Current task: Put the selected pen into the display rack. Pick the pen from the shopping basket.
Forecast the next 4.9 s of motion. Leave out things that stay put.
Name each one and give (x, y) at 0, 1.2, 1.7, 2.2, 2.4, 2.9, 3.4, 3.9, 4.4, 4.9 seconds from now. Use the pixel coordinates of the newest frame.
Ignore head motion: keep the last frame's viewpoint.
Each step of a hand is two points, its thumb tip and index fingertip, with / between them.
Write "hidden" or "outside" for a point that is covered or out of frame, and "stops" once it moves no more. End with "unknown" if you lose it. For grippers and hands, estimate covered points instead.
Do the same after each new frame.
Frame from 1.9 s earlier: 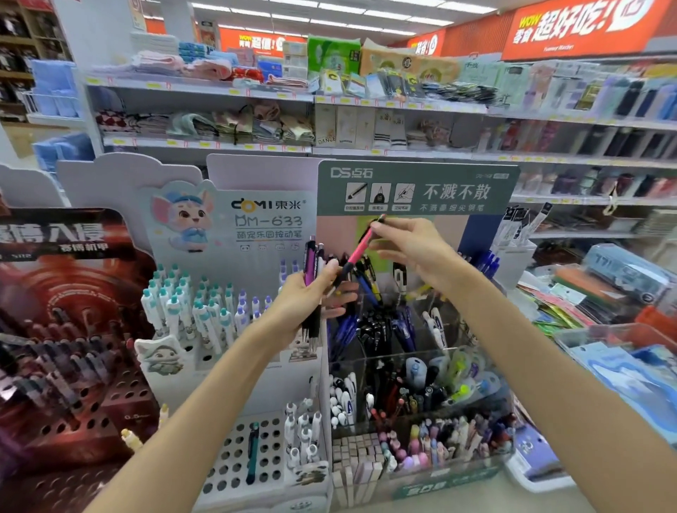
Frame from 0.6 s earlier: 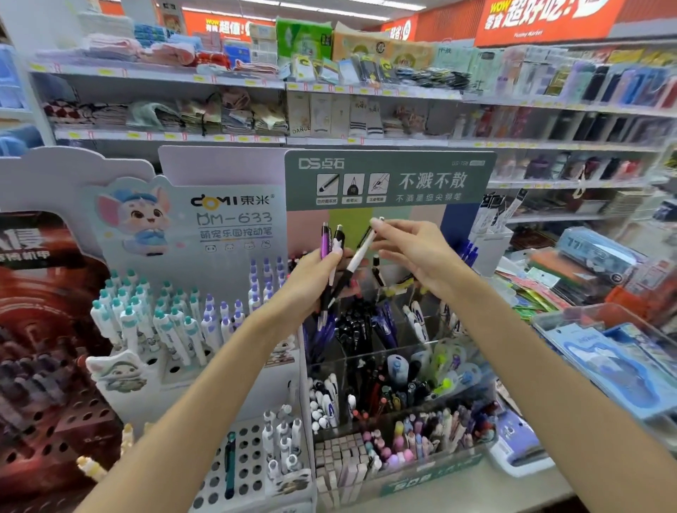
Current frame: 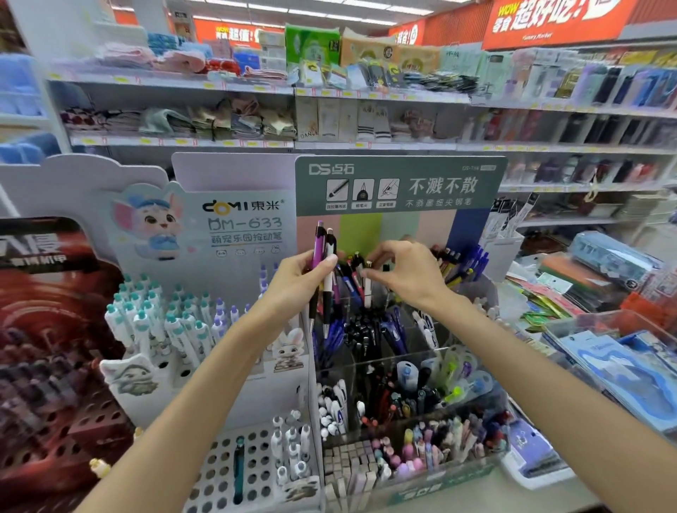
white pen with black grip: (367, 288) (389, 282) (389, 282) (389, 282) hidden hidden hidden hidden hidden hidden
white pen with black grip: (328, 280) (440, 237) (403, 264) (409, 264) hidden hidden hidden hidden hidden hidden
purple pen with black grip: (317, 264) (369, 271) (374, 279) hidden hidden hidden hidden hidden hidden hidden
left hand: (337, 253)/(347, 253) (374, 260)/(359, 258) (380, 265)/(363, 248) (370, 280)/(372, 280) (451, 326)/(451, 324) outside outside outside outside outside
right hand: (357, 271)/(367, 264) (449, 214)/(449, 215) (407, 244)/(412, 249) (418, 265)/(415, 255) (504, 332)/(494, 324) outside outside outside outside outside

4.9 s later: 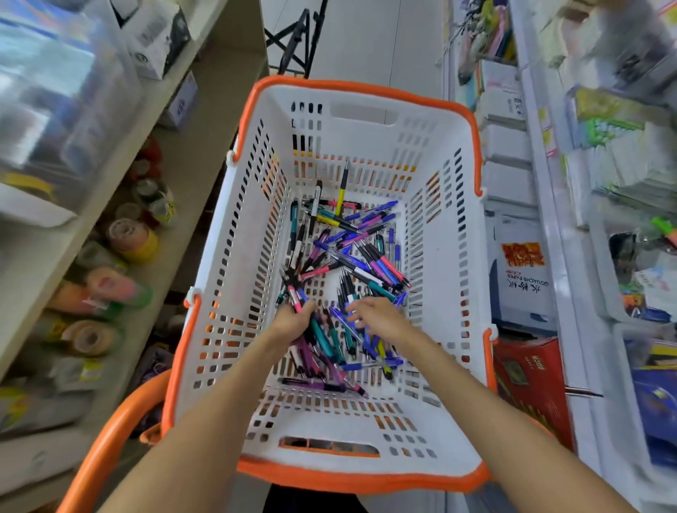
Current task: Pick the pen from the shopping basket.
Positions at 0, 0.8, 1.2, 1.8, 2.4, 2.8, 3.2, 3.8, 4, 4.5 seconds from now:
bunch of multicolored pens: (304, 317) (294, 287) (309, 299) (312, 308) (326, 291) (328, 281) (329, 270) (296, 288) (316, 309) (315, 304)
teal pen with black grip: hidden hidden hidden hidden (341, 295) (350, 285) (356, 288) (364, 292) (350, 328) (347, 293)
yellow pen with black grip: hidden hidden hidden hidden (352, 238) (350, 239) (323, 241) (309, 276) (336, 302) (335, 296)
pink pen with black grip: hidden hidden hidden hidden hidden hidden hidden (287, 265) (315, 284) (321, 286)
left hand: (313, 303)/(317, 316) (318, 259)/(326, 253) (343, 284)/(349, 290) (351, 307)/(346, 319) (327, 259)/(340, 254) (332, 249)/(339, 257) (332, 231)/(347, 236) (322, 261)/(333, 274) (351, 297)/(354, 310) (355, 299)/(354, 305)
right hand: (352, 303)/(345, 311) (376, 287)/(363, 291) (349, 270)/(348, 265) (333, 278)/(342, 287) (365, 241)/(366, 251) (356, 243)/(360, 250) (334, 258)/(342, 261) (380, 286)/(383, 271) (356, 303)/(358, 284) (347, 257)/(329, 255)

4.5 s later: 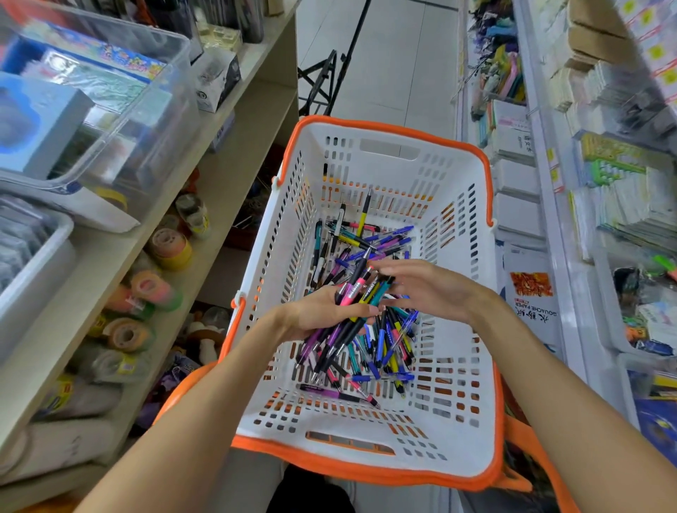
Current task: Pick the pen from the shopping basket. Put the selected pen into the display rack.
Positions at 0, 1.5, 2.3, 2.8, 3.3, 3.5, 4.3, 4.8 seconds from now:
bunch of multicolored pens: (344, 312) (332, 274) (292, 345) outside hidden hidden hidden hidden
purple pen with black grip: hidden hidden (339, 345) outside hidden hidden hidden hidden
teal pen with black grip: (370, 305) hidden (302, 321) hidden hidden hidden hidden hidden
yellow pen with black grip: (360, 307) hidden (287, 323) outside hidden hidden hidden hidden
pink pen with black grip: (348, 297) hidden (275, 326) outside hidden hidden hidden hidden
left hand: (378, 310)/(376, 316) (327, 248)/(338, 250) (325, 328)/(332, 333) outside unknown
right hand: (374, 273)/(356, 271) (353, 313)/(350, 303) (337, 307)/(335, 321) outside unknown

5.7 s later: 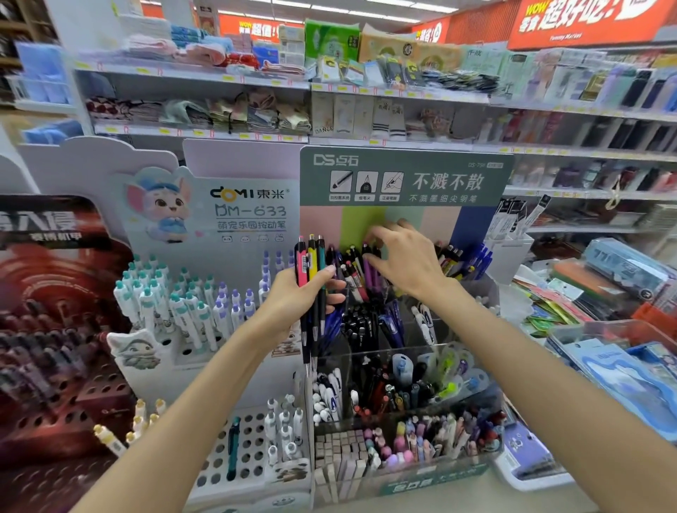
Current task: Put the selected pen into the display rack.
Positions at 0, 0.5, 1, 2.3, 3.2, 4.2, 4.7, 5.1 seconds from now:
bunch of multicolored pens: (311, 291) (317, 291) (275, 279) (304, 282) (328, 252) (312, 282) (320, 280) hidden
teal pen with black grip: (322, 280) (332, 275) (362, 236) hidden hidden hidden hidden hidden
yellow pen with black grip: (313, 273) (322, 275) (276, 256) (372, 267) hidden hidden hidden hidden
blue pen with black grip: hidden hidden (281, 293) (312, 292) (340, 257) (393, 250) hidden hidden
purple pen with black grip: hidden hidden hidden hidden hidden (320, 306) (334, 291) (380, 253)
pink pen with black grip: (301, 275) (308, 278) (264, 256) (295, 261) (313, 235) (308, 262) (306, 262) (284, 254)
left hand: (332, 265)/(337, 270) (345, 271)/(346, 277) (296, 240)/(302, 254) (314, 245)/(329, 254) (331, 218)/(353, 219) (328, 250)/(343, 262) (315, 235)/(334, 239) (294, 225)/(315, 239)
right hand: (364, 250)/(368, 237) (339, 230)/(341, 241) (375, 211)/(372, 207) (367, 252)/(378, 246) (340, 270)/(338, 270) (398, 247)/(400, 242) (352, 273)/(351, 278) (378, 262)/(376, 258)

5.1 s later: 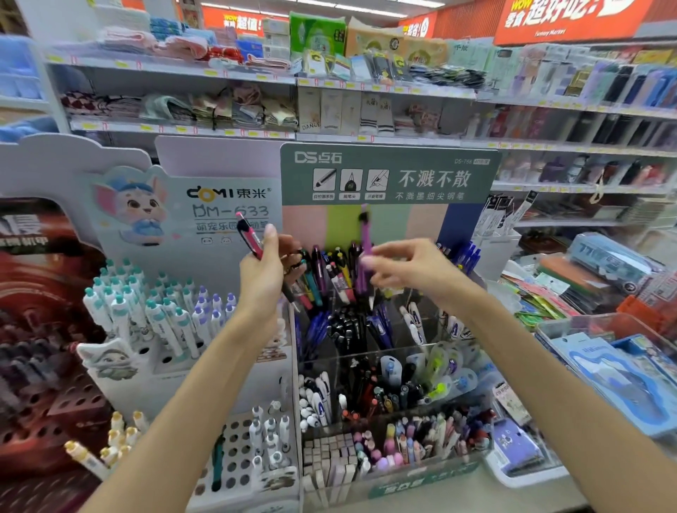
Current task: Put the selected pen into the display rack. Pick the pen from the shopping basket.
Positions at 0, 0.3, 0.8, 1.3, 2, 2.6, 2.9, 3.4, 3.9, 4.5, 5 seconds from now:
purple pen with black grip: (364, 254) (362, 257) (361, 268) (361, 268) hidden hidden hidden hidden hidden hidden hidden
pink pen with black grip: (264, 257) (266, 261) (304, 234) (312, 265) hidden hidden hidden hidden hidden hidden hidden
left hand: (274, 226)/(297, 241) (247, 224)/(276, 240) (301, 218)/(289, 194) (317, 250)/(305, 225) (541, 415)/(542, 398) outside outside outside outside outside outside
right hand: (363, 263)/(361, 259) (361, 268)/(371, 243) (362, 261)/(359, 254) (382, 277)/(376, 272) (606, 502)/(599, 494) outside outside outside outside outside outside

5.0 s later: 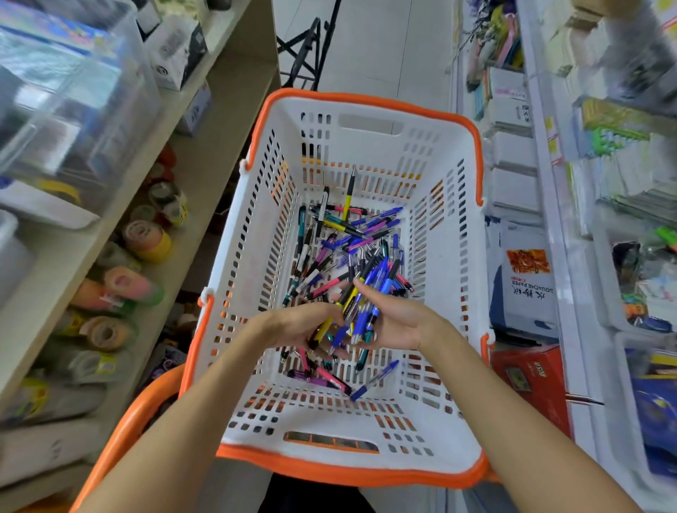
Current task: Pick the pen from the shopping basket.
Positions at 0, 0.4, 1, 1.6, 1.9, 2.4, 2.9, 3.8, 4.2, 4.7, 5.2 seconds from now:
bunch of mostly blue pens: (358, 304) (353, 290) (339, 292) (316, 292) (329, 305) (325, 299) (315, 300) (321, 290) (332, 288) (301, 286) (318, 285)
yellow pen with black grip: hidden hidden hidden hidden hidden hidden (371, 240) (339, 285) (330, 292) (367, 241) hidden
left hand: (345, 321)/(350, 331) (361, 298)/(366, 311) (360, 292)/(365, 302) (341, 294)/(355, 302) (350, 317)/(357, 329) (350, 322)/(357, 332) (335, 310)/(346, 319) (341, 272)/(356, 279) (339, 311)/(331, 311) (327, 292)/(336, 301) (331, 307)/(320, 295)
right hand: (345, 276)/(339, 292) (338, 270)/(343, 285) (370, 249)/(359, 264) (356, 290)/(358, 288) (346, 262)/(352, 264) (335, 253)/(335, 278) (409, 210)/(390, 225) (339, 315)/(345, 304) (349, 259)/(357, 272) (397, 246)/(399, 244) (342, 272)/(341, 268)

